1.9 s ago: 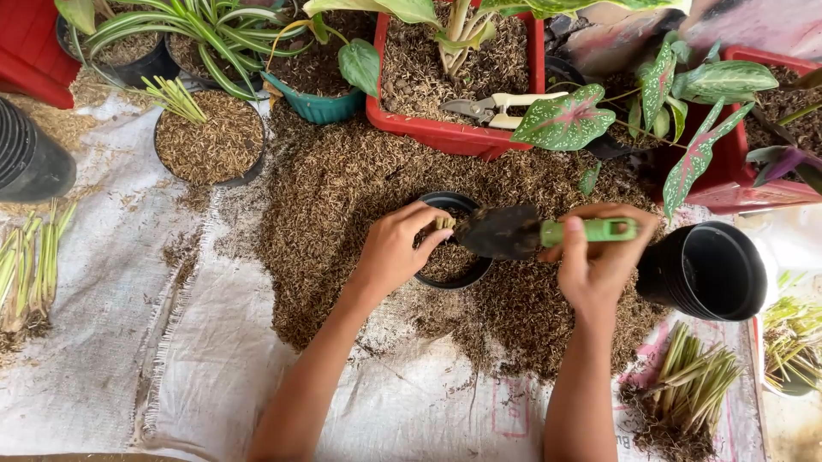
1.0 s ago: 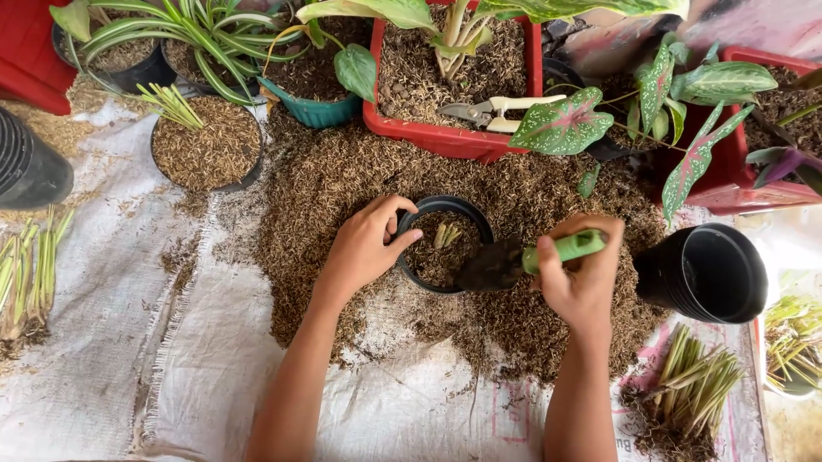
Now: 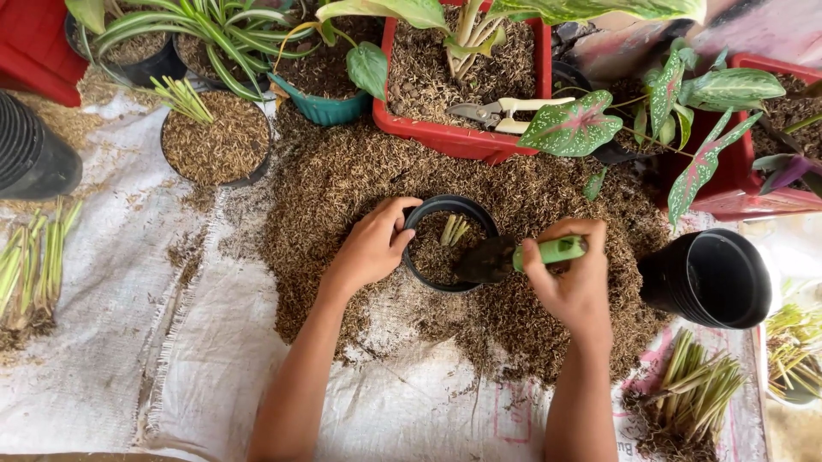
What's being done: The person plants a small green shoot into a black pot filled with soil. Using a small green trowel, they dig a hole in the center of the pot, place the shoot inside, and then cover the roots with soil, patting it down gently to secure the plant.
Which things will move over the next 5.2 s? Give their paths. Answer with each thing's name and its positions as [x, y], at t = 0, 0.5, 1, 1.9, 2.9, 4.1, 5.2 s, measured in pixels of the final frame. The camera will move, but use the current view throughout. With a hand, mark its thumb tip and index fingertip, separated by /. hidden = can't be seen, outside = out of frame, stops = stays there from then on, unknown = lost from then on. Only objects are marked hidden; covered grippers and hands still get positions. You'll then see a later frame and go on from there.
green-handled trowel: [516, 257] [527, 238] [530, 230] [523, 225] [529, 232] [623, 161] [542, 233]
pink-veined spotted caladium leaf: [572, 126] [572, 126] [572, 126] [572, 126] [572, 126] hidden [494, 203]
left hand: [408, 230]/[415, 204] [411, 240]/[416, 209] [405, 246]/[408, 217] [408, 218]/[421, 198] [414, 232]/[425, 204] [457, 249]/[459, 229] [461, 251]/[462, 231]
right hand: [529, 238]/[551, 227] [539, 229]/[560, 221] [546, 226]/[572, 220] [541, 224]/[561, 216] [551, 232]/[565, 223] [640, 219]/[614, 194] [523, 224]/[512, 251]

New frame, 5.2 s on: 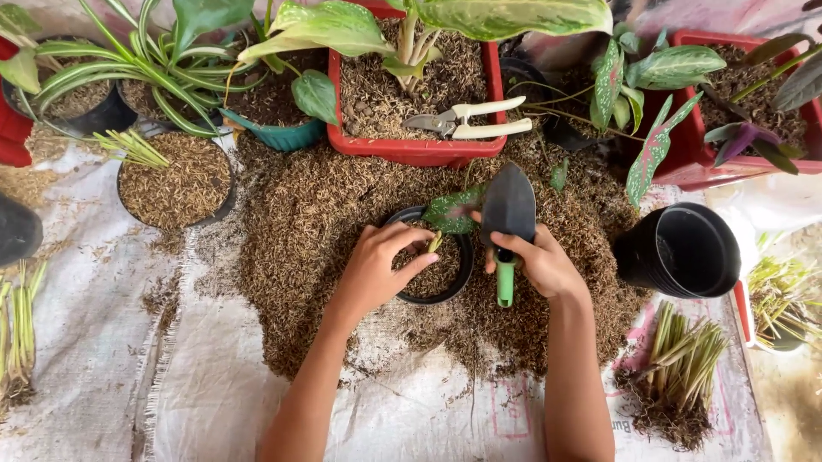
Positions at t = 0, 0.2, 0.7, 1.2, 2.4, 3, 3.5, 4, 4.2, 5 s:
green-handled trowel: [507, 231] [556, 209] [588, 132] [533, 181] [515, 233] [503, 252] [507, 249] [515, 264] [498, 257] [496, 252]
pink-veined spotted caladium leaf: [456, 209] [501, 173] [548, 67] [483, 133] [525, 129] stops
left hand: [434, 259]/[433, 238] [434, 260]/[433, 241] [433, 261]/[432, 240] [431, 260]/[431, 240] [429, 266]/[424, 235] [396, 251]/[394, 226] [382, 244]/[394, 218] [417, 251]/[417, 216] [431, 256]/[434, 227] [431, 252]/[430, 237]
right hand: [488, 225]/[482, 252] [548, 197]/[533, 189] [585, 116]/[583, 116] [521, 173]/[501, 179] [536, 218]/[512, 192] [584, 260]/[516, 243] [597, 266]/[544, 240] [603, 261]/[550, 247] [569, 239]/[520, 229] [572, 256]/[529, 239]

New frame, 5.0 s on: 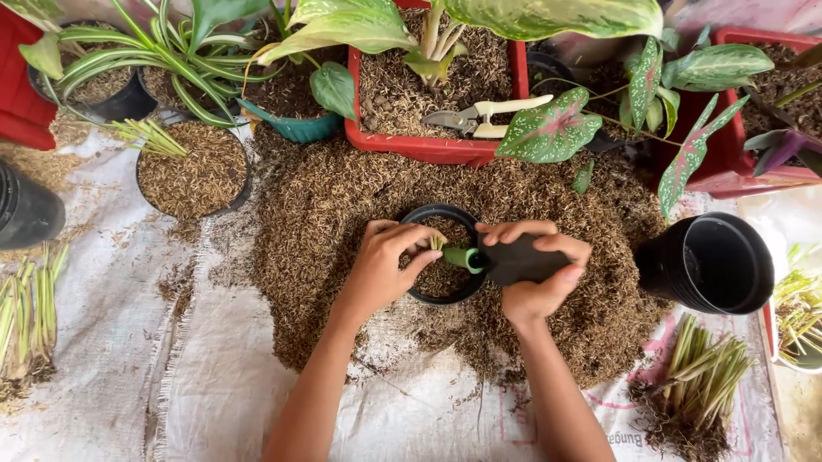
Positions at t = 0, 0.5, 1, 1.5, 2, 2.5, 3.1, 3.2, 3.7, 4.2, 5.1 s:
green-handled trowel: [507, 259] [492, 273] [486, 286] [485, 284] [491, 288] [495, 300] [493, 293] [490, 287] [491, 275] [484, 283] [523, 273]
left hand: [439, 254]/[439, 238] [440, 253]/[442, 235] [442, 252]/[443, 234] [442, 253]/[442, 233] [441, 251]/[441, 235] [444, 254]/[440, 241] [446, 253]/[442, 238] [445, 253]/[442, 238] [444, 253]/[443, 238] [443, 257]/[442, 233] [399, 246]/[403, 221]
right hand: [588, 268]/[542, 248] [564, 271]/[514, 257] [546, 275]/[495, 264] [547, 281]/[496, 266] [568, 299]/[518, 281] [573, 306]/[513, 293] [544, 294]/[494, 277] [550, 281]/[500, 265] [555, 280]/[509, 259] [536, 273]/[487, 258] [607, 278]/[561, 257]

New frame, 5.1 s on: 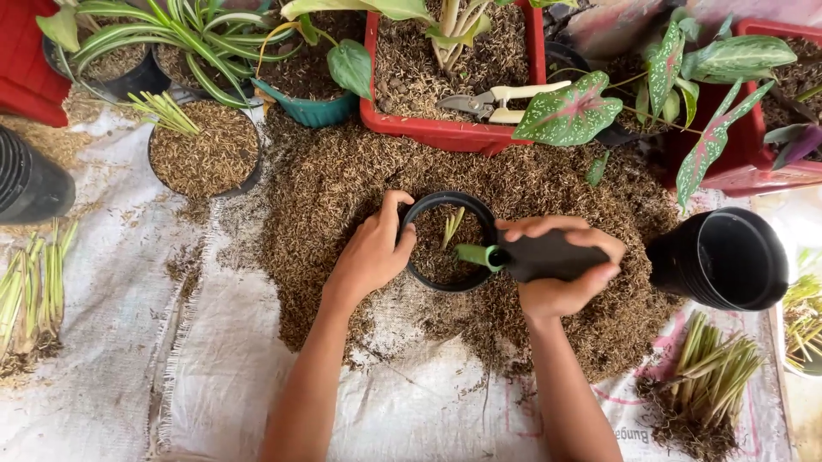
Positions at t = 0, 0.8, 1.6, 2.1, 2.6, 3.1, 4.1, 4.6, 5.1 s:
green-handled trowel: [534, 257] [539, 260] [525, 269] [500, 271] [495, 265] [479, 281] [544, 254] [542, 260] [555, 253]
left hand: [408, 229]/[413, 205] [398, 229]/[418, 202] [398, 232]/[419, 197] [407, 239]/[415, 205] [401, 232]/[422, 201] [400, 230]/[421, 199] [407, 249]/[415, 211] [407, 223]/[425, 193] [432, 221]/[441, 198]
right hand: [620, 263]/[574, 241] [622, 283]/[579, 246] [593, 287]/[547, 252] [556, 274]/[506, 253] [557, 287]/[520, 254] [538, 313]/[497, 272] [630, 295]/[583, 242] [612, 298]/[567, 245] [626, 289]/[584, 235]

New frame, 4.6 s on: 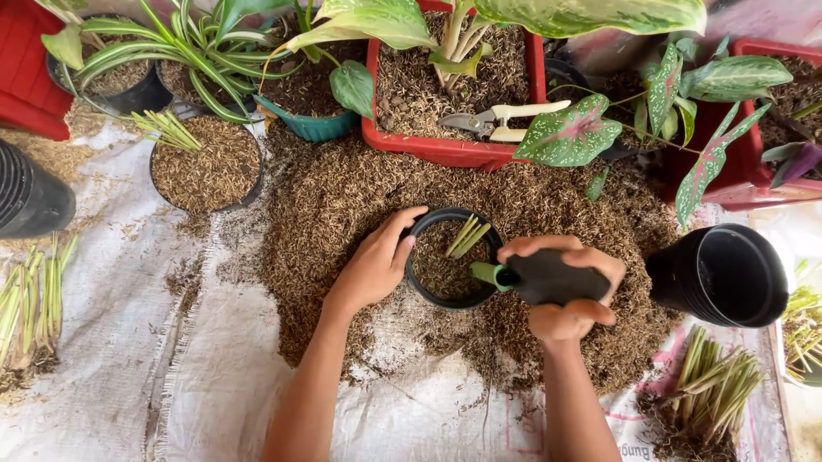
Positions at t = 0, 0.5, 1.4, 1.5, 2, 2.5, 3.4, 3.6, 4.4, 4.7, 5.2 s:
green-handled trowel: [542, 277] [556, 270] [551, 258] [546, 256] [546, 250] [552, 250] [539, 257] [534, 259] [563, 270] [561, 266] [561, 262]
left hand: [407, 237]/[425, 208] [432, 236]/[441, 212] [416, 257]/[426, 218] [414, 247]/[424, 214] [411, 266]/[422, 221] [417, 252]/[420, 220] [416, 259]/[421, 227] [415, 252]/[428, 222] [416, 250]/[422, 224] [411, 259]/[421, 227] [417, 263]/[424, 224]
right hand: [613, 317]/[567, 262] [627, 309]/[584, 253] [610, 294]/[587, 243] [605, 288]/[578, 237] [591, 279]/[564, 229] [601, 277]/[575, 232] [607, 274]/[567, 232] [590, 276]/[554, 233] [637, 312]/[584, 246] [641, 304]/[585, 247] [642, 284]/[589, 240]

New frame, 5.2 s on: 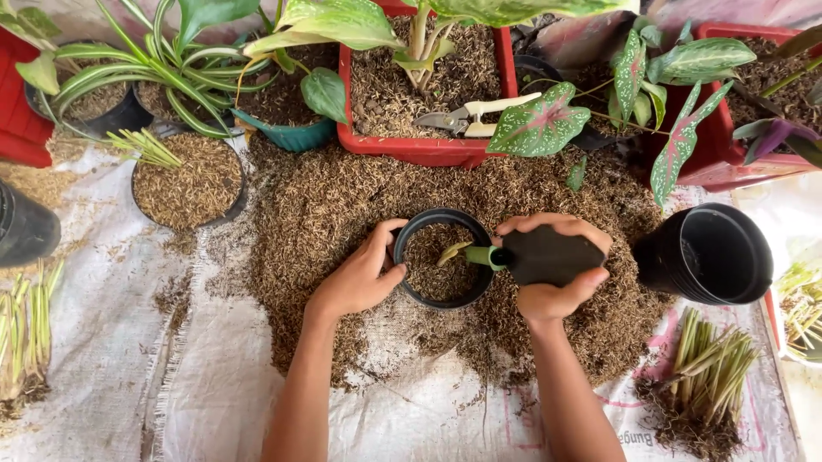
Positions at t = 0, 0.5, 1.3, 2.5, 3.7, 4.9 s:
green-handled trowel: [537, 255] [527, 256] [527, 253] [550, 216] [529, 252] [492, 261]
small black pot with soil: [443, 258] [443, 263] [442, 261] [442, 260] [441, 262] [421, 271]
left hand: [401, 266]/[406, 227] [403, 250]/[411, 223] [399, 250]/[415, 219] [395, 250]/[410, 218] [402, 264]/[411, 220] [368, 267]/[389, 227]
right hand: [614, 272]/[562, 233] [600, 272]/[556, 227] [588, 261]/[543, 214] [535, 205]/[553, 179] [546, 285]/[531, 259] [487, 268]/[482, 253]

